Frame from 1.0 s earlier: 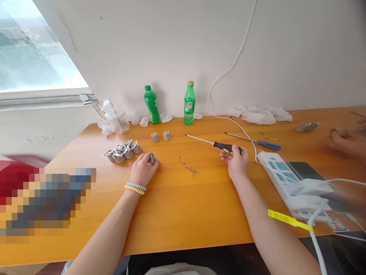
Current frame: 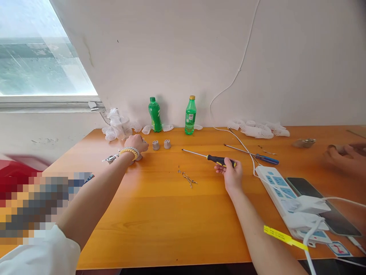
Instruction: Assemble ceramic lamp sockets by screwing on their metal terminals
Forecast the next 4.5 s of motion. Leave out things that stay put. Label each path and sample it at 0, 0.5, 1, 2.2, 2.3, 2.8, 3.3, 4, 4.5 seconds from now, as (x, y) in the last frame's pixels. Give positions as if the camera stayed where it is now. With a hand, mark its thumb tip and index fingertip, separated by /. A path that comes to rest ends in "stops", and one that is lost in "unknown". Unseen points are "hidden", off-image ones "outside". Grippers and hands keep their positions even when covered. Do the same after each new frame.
black and yellow screwdriver: (208, 157) (208, 158) (208, 157) (205, 160) (205, 161) (205, 164) (203, 168) stops
grey ceramic lamp socket: (156, 145) (156, 145) hidden (156, 168) (156, 168) (157, 167) (158, 167) (159, 170) (167, 171)
left hand: (146, 146)/(143, 145) (146, 150)/(144, 149) (159, 148)/(156, 144) (157, 170)/(158, 164) (157, 170)/(159, 164) (158, 170)/(156, 163) (159, 170)/(158, 164) (162, 173)/(162, 166) (165, 177)/(164, 168)
right hand: (226, 157)/(229, 161) (226, 157)/(229, 160) (227, 158)/(230, 161) (221, 164)/(226, 163) (220, 164)/(226, 163) (211, 177)/(219, 168) (206, 181)/(209, 171) (180, 169)/(179, 170) (170, 175)/(168, 165)

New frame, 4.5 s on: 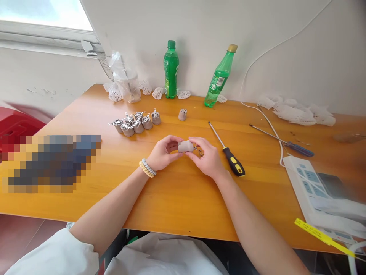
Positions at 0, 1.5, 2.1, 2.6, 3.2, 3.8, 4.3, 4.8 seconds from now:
grey ceramic lamp socket: (185, 147) (177, 147) (182, 154) (183, 153) (186, 154) (187, 155) (187, 154) (185, 153)
left hand: (182, 153)/(183, 143) (179, 151)/(178, 142) (180, 155)/(185, 150) (181, 156)/(185, 149) (185, 160)/(182, 153) (186, 161)/(190, 154) (185, 159)/(187, 155) (185, 160)/(186, 160)
right hand: (189, 151)/(188, 140) (198, 147)/(197, 152) (187, 156)/(184, 158) (191, 156)/(187, 150) (188, 161)/(181, 147) (189, 161)/(186, 148) (184, 163)/(184, 149) (183, 160)/(183, 154)

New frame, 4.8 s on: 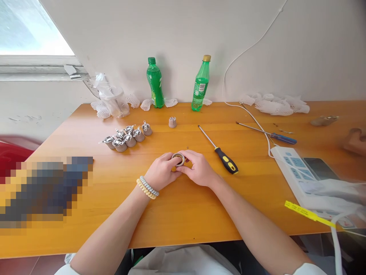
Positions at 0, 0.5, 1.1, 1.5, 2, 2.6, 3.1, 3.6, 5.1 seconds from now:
grey ceramic lamp socket: (178, 160) (176, 163) (155, 149) (156, 153) (153, 150) (153, 150) (154, 150) (174, 159) (176, 161)
small metal terminal bracket: hidden hidden hidden hidden hidden hidden hidden (184, 158) (175, 164)
left hand: (179, 167)/(180, 167) (179, 173)/(178, 173) (161, 145)/(158, 154) (159, 143)/(157, 150) (154, 142)/(152, 148) (153, 142)/(152, 148) (154, 142)/(153, 148) (168, 151)/(172, 157) (171, 154)/(176, 158)
right hand: (177, 167)/(176, 161) (175, 170)/(176, 168) (196, 150)/(193, 147) (196, 152)/(192, 151) (196, 154)/(199, 157) (195, 158)/(194, 160) (194, 158)/(195, 162) (192, 147)/(193, 151) (189, 145)/(189, 148)

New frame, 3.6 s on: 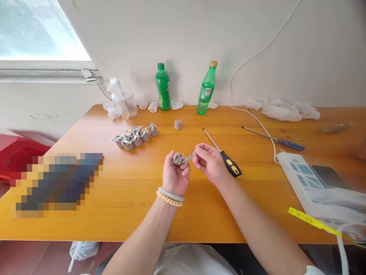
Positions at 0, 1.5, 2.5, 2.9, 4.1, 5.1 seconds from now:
grey ceramic lamp socket: (178, 159) (180, 161) (168, 151) (173, 152) (181, 158) (164, 150)
small metal terminal bracket: (189, 159) (180, 164) (169, 151) (174, 152) (182, 160) (164, 150)
left hand: (173, 151)/(177, 157) (175, 155)/(180, 158) (165, 144)/(169, 147) (169, 145)/(173, 149) (180, 149)/(184, 154) (159, 144)/(163, 148)
right hand: (196, 148)/(198, 153) (194, 147)/(193, 150) (191, 151)/(190, 155) (187, 150)/(189, 153) (183, 154)/(192, 152) (222, 160)/(232, 164)

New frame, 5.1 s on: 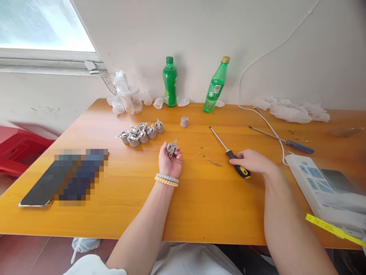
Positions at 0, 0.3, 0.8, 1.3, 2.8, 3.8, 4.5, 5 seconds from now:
black and yellow screwdriver: (228, 151) (247, 134) (254, 137) (228, 145) (217, 144) (215, 146) stops
right hand: (231, 161)/(241, 165) (250, 146)/(260, 141) (285, 140)/(282, 140) (257, 135)/(253, 136) (243, 141)/(243, 140) (242, 141)/(238, 146) (246, 139)/(239, 153) (245, 139)/(241, 154)

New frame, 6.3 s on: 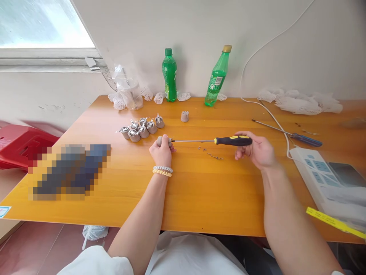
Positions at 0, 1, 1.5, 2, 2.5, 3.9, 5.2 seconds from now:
right hand: (251, 131)/(238, 138) (248, 131)/(236, 145) (246, 131)/(239, 145) (245, 132)/(242, 148) (245, 132)/(239, 146) (243, 136)/(241, 133) (242, 134)/(239, 143)

